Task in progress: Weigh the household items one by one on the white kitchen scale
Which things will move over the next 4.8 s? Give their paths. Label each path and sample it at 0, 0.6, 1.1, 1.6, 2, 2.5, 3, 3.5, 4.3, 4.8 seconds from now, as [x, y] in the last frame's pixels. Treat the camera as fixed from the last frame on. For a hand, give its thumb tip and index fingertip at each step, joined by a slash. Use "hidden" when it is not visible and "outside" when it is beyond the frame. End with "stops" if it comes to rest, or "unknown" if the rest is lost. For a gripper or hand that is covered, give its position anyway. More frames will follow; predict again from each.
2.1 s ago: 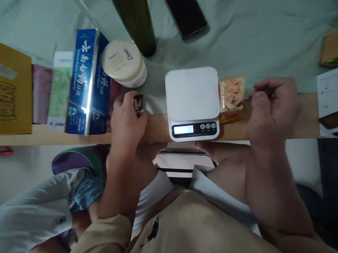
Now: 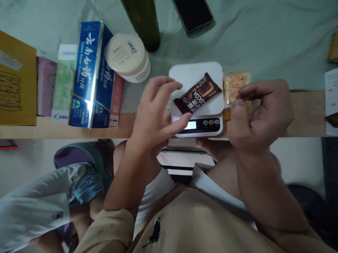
brown cocoa snack packet: [198, 96] [187, 88] [318, 67] [258, 90] [255, 92] stops
white Dove jar: [128, 58] [128, 58] [128, 58] [128, 58] [128, 58] [128, 58] [128, 58] [132, 59] [135, 63] [178, 81]
left hand: [191, 119]/[187, 92] [180, 104]/[179, 84] [211, 131]/[203, 105] [177, 101]/[169, 88] [175, 97]/[167, 88] [172, 94]/[164, 86] unknown
right hand: [237, 103]/[234, 97] [242, 102]/[240, 99] [241, 92]/[255, 63] [263, 92]/[267, 73] [253, 101]/[253, 81] [259, 97]/[262, 78] [208, 103]/[205, 93] [184, 108]/[176, 98] [171, 105]/[166, 87] [183, 114]/[199, 66]

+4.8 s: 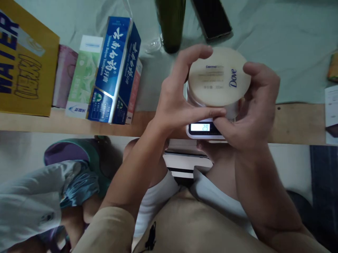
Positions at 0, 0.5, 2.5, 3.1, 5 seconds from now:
white Dove jar: [218, 81] [240, 84] hidden outside outside
blue toothpaste box: [115, 71] [115, 71] [115, 71] [115, 71] [112, 81]
left hand: [229, 115]/[210, 56] [233, 104]/[218, 50] unknown

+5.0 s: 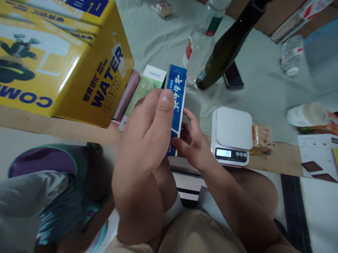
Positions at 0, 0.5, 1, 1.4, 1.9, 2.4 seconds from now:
blue toothpaste box: [175, 105] [263, 123] [270, 122] [256, 123] [257, 122] [253, 123]
left hand: [171, 91]/[177, 110] [307, 142]/[277, 148] [263, 114]/[248, 121] [225, 132]/[234, 139] [254, 126]/[248, 130] [251, 127]/[242, 117]
right hand: [166, 138]/[179, 108] [246, 157]/[258, 129] [295, 143]/[286, 127] [265, 135]/[256, 122] [249, 141]/[243, 124] [245, 140]/[240, 121]

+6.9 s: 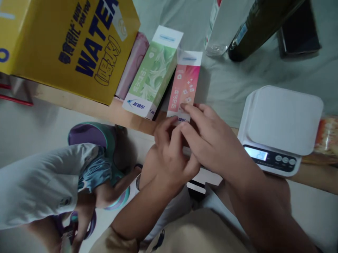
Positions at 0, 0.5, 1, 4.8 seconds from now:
pink toothpaste box: [185, 88] [188, 95] [266, 82] outside
left hand: [196, 148]/[189, 123] [196, 130]/[184, 110] unknown
right hand: [182, 123]/[175, 109] [186, 138]/[182, 121] [334, 161]/[281, 134] unknown

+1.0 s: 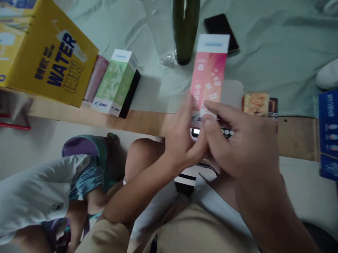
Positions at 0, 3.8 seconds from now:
pink toothpaste box: [209, 79] outside
right hand: [200, 116]/[196, 111] outside

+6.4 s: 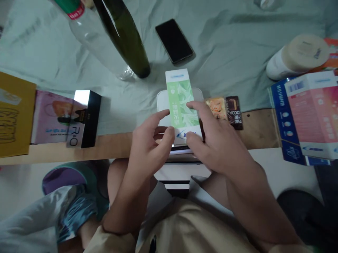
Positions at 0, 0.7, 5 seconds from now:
left hand: [177, 128]/[177, 113] [156, 124]/[163, 126] [110, 137]/[114, 128]
right hand: [187, 132]/[185, 106] [207, 115]/[198, 100] [105, 164]/[130, 145]

